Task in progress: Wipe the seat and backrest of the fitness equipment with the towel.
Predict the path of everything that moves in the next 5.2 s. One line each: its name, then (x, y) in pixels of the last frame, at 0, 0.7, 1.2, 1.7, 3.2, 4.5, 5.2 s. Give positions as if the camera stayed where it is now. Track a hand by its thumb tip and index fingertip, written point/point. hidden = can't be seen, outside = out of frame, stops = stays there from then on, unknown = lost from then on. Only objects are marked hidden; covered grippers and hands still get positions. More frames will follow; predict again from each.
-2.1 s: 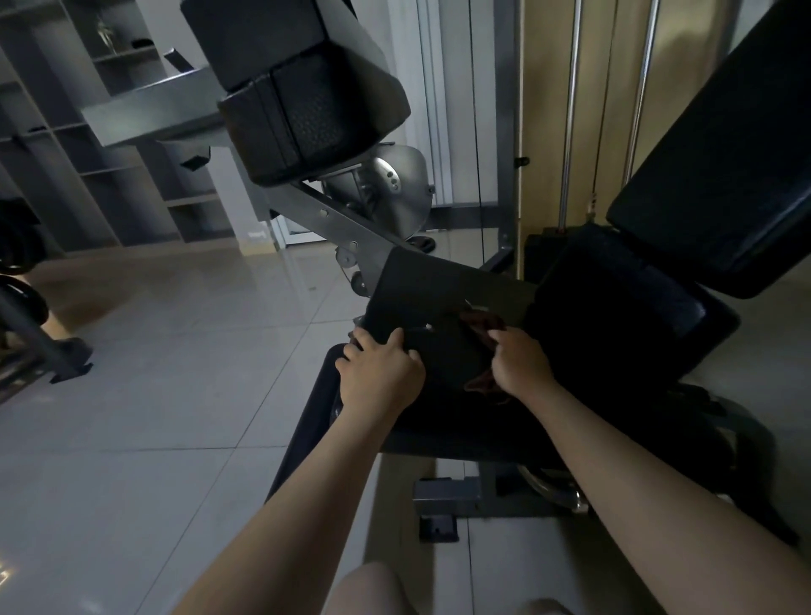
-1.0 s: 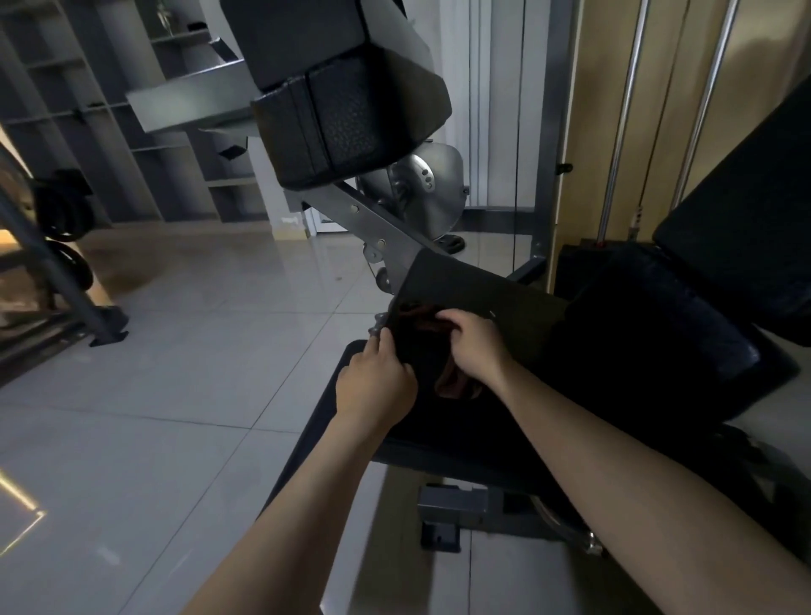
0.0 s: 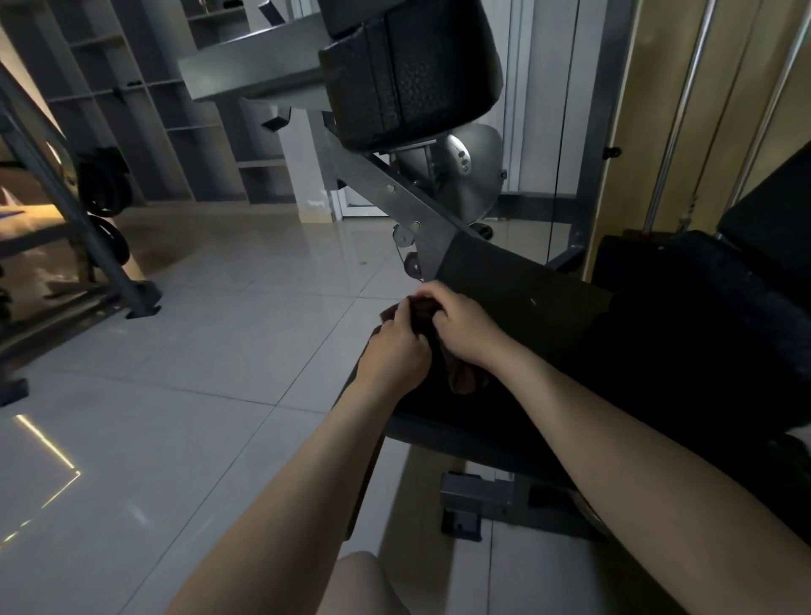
dark red towel: (444, 342) (533, 323) (517, 311) (528, 314) (538, 326) (447, 257) (465, 246)
left hand: (419, 335)/(404, 299) (468, 319)/(467, 299) (507, 314)/(502, 295) (508, 310)/(501, 292) (510, 309)/(502, 294) (461, 279)/(457, 270) (479, 263)/(469, 264)
right hand: (441, 314)/(414, 298) (548, 318)/(539, 301) (535, 313)/(520, 295) (539, 315)/(521, 297) (536, 310)/(525, 288) (459, 265)/(445, 254) (484, 248)/(469, 237)

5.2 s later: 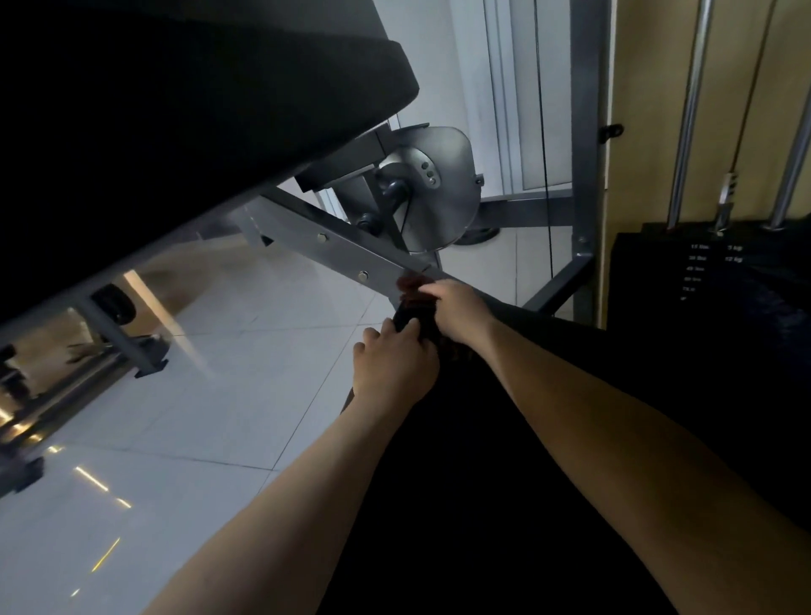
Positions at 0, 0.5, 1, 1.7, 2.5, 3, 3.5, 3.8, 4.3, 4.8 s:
dark red towel: (418, 302) (425, 303) (560, 343) (454, 340) (288, 521) outside outside outside outside outside
left hand: (426, 337)/(420, 334) (437, 335)/(426, 329) (486, 358)/(467, 324) (448, 380)/(426, 344) (319, 556)/(311, 499) outside outside outside outside outside
right hand: (443, 303)/(424, 288) (451, 308)/(432, 291) (564, 349)/(579, 328) (468, 341)/(459, 315) (295, 516)/(271, 501) outside outside outside outside outside

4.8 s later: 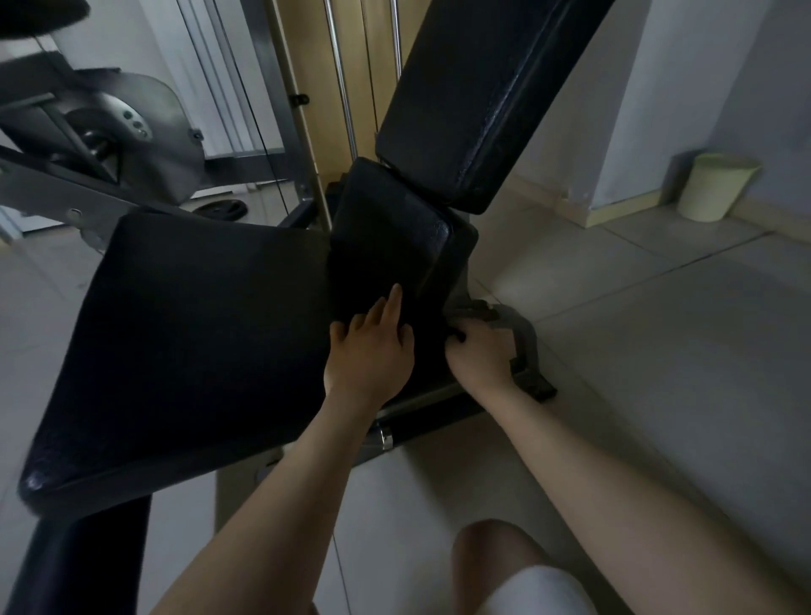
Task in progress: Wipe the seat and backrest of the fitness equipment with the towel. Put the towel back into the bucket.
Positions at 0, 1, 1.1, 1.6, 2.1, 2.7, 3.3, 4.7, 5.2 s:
dark red towel: (455, 335) (388, 268) (386, 221) (317, 177) (334, 192) (332, 189) (347, 67) outside outside
left hand: (406, 325)/(393, 283) (384, 227)/(378, 226) (379, 193)/(370, 196) (290, 189)/(292, 184) (334, 231)/(338, 223) (325, 228)/(331, 223) (329, 39)/(329, 57) outside outside
right hand: (453, 336)/(439, 327) (396, 224)/(377, 217) (394, 183)/(370, 174) (341, 154)/(330, 158) (351, 184)/(353, 195) (355, 176)/(354, 191) (360, 68)/(361, 70) outside outside

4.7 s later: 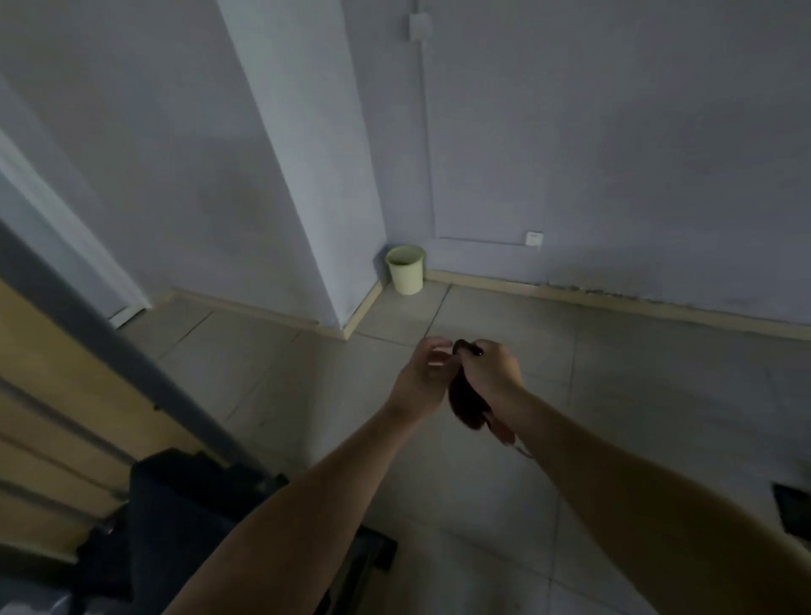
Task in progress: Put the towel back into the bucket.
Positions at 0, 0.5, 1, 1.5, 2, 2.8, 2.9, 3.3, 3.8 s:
dark red towel: (470, 391) (438, 332) (423, 270) (419, 232) (396, 200) (389, 190) (391, 191) (398, 215) (402, 247)
left hand: (456, 356)/(447, 349) (427, 310)/(423, 315) (407, 267)/(413, 261) (406, 237)/(406, 227) (397, 195)/(399, 185) (383, 178)/(379, 186) (386, 180)/(389, 191) (392, 211)/(390, 215) (399, 248)/(399, 247)
right hand: (463, 345)/(459, 363) (447, 283)/(448, 299) (440, 238)/(442, 252) (433, 214)/(429, 222) (396, 190)/(394, 198) (391, 181)/(388, 178) (391, 180)/(389, 178) (400, 208)/(400, 208) (406, 244)/(407, 243)

